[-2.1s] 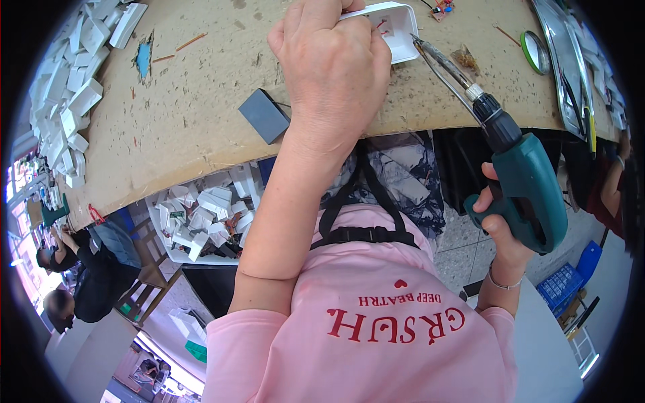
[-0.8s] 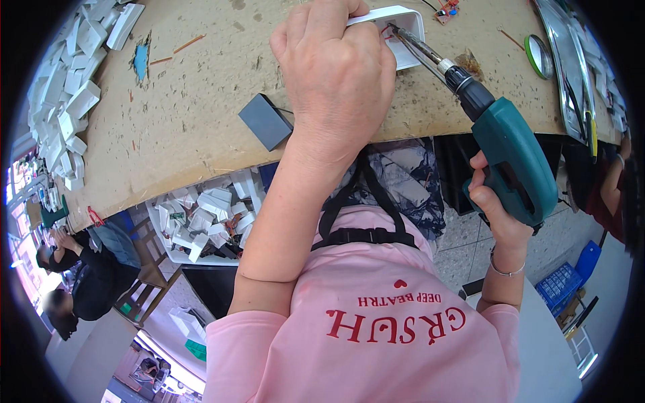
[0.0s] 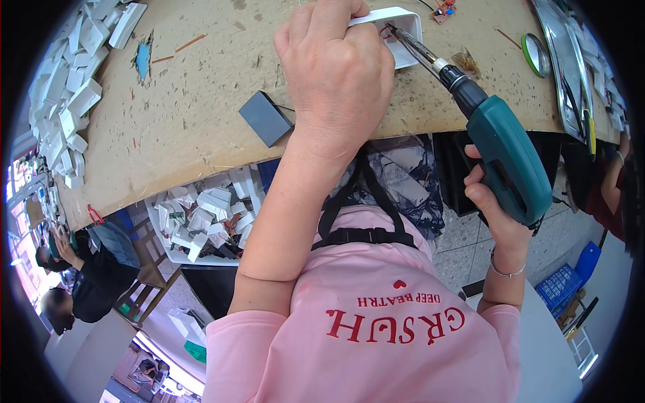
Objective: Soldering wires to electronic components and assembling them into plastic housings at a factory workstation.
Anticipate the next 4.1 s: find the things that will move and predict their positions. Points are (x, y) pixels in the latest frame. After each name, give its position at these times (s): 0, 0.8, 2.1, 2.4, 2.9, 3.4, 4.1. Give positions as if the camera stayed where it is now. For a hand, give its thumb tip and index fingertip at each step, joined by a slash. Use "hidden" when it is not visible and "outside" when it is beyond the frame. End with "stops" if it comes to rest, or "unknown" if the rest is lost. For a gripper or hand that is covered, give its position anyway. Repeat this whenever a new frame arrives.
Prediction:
teal soldering gun: (503, 144) (508, 148) (502, 164) (522, 176) (525, 178) (530, 184) (550, 199)
left hand: (389, 28)/(388, 22) (387, 28)/(384, 23) (388, 29)/(385, 25) (377, 36)/(376, 30) (372, 34)/(370, 28) (365, 31)/(364, 26) (378, 42)/(379, 32)
right hand: (462, 188)/(486, 143) (466, 191)/(484, 146) (460, 204)/(487, 152) (473, 214)/(491, 161) (479, 219)/(498, 159) (484, 227)/(501, 164) (513, 230)/(534, 184)

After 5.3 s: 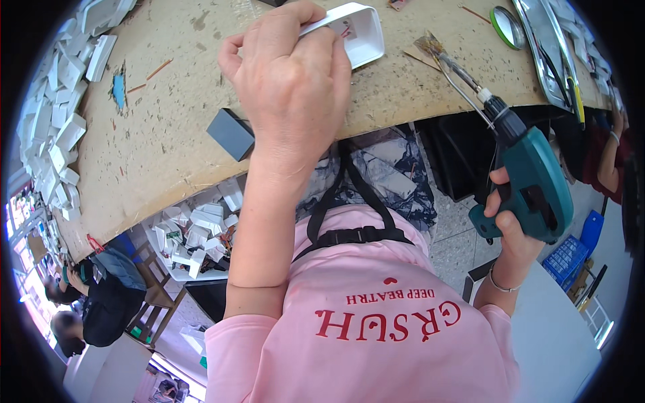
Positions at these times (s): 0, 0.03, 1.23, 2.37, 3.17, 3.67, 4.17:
teal soldering gun: (532, 173) (531, 174) (501, 128) (491, 121) (496, 122) (494, 121) (488, 124)
left hand: (336, 40)/(335, 36) (336, 40)/(335, 36) (348, 24)/(346, 23) (349, 22)/(345, 21) (347, 22)/(343, 19) (335, 41)/(338, 31) (347, 20)/(344, 20)
right hand: (498, 215)/(515, 160) (495, 217)/(513, 161) (460, 182)/(468, 133) (453, 179)/(471, 128) (457, 178)/(467, 135) (458, 176)/(471, 132) (450, 178)/(471, 119)

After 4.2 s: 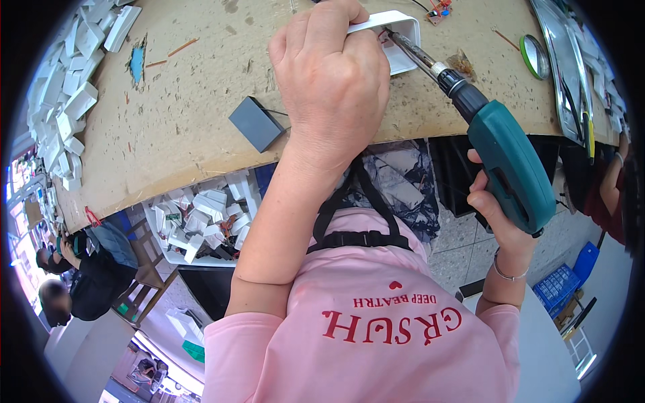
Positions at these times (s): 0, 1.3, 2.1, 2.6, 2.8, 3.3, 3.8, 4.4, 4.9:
teal soldering gun: (507, 150) (512, 151) (509, 149) (512, 151) (512, 152) (509, 157) (518, 175) (524, 181) (528, 183)
left hand: (392, 28)/(391, 28) (391, 29)/(389, 28) (390, 29)/(388, 27) (390, 30)/(388, 27) (389, 30)/(387, 28) (389, 30)/(385, 27) (375, 36)/(372, 29) (368, 36)/(367, 31) (367, 30)/(364, 24)
right hand: (464, 197)/(491, 143) (468, 198)/(492, 150) (465, 197)/(487, 155) (468, 199)/(485, 161) (470, 197)/(486, 161) (466, 202)/(483, 166) (473, 219)/(490, 161) (478, 226)/(494, 160) (481, 226)/(499, 157)

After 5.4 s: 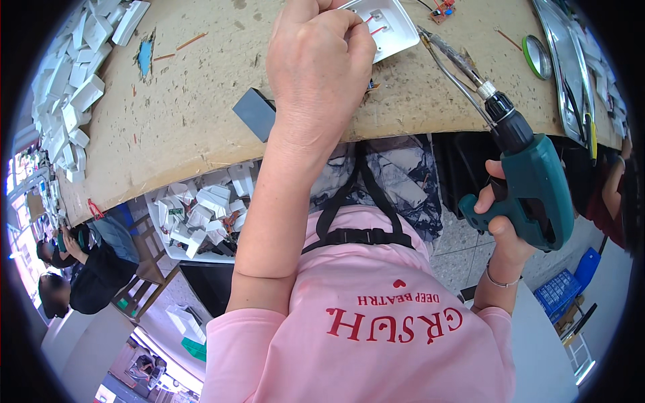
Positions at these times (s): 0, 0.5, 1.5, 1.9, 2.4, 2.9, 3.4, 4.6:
teal soldering gun: (535, 180) (539, 187) (499, 198) (500, 198) (527, 212) (526, 194) (529, 193) (540, 176)
white plastic housing: (371, 30) (373, 30) (369, 45) (368, 46) (371, 43) (369, 47) (361, 47) (370, 37)
dark gray battery block: (259, 115) (259, 115) (259, 115) (259, 115) (259, 115) (295, 113) (306, 112) hidden
left hand: (358, 26)/(355, 19) (386, 48)/(384, 42) (408, 94)/(406, 90) (407, 95)/(405, 91) (398, 102)/(404, 97) (438, 89)/(447, 86) (437, 70)/(439, 72) (385, 75)/(385, 66)
right hand: (487, 228)/(505, 159) (496, 230)/(512, 161) (487, 230)/(479, 182) (489, 229)/(478, 183) (515, 243)/(507, 192) (527, 218)/(512, 178) (525, 218)/(512, 176) (536, 222)/(510, 148)

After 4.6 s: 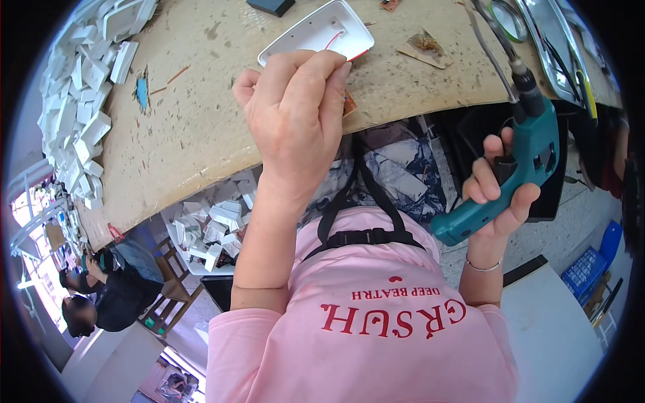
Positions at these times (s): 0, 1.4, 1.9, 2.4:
teal soldering gun: (533, 144) (520, 164) (498, 143) (492, 135)
white plastic housing: (316, 42) (332, 43) stops
small circuit board with wires: (347, 103) (335, 87) stops
left hand: (341, 74)/(336, 65) (343, 24)/(340, 26) (347, 18)/(344, 24) (347, 17)/(346, 21)
right hand: (536, 195)/(496, 121) (484, 219)/(487, 150) (451, 193)/(456, 143) (447, 184)/(454, 145)

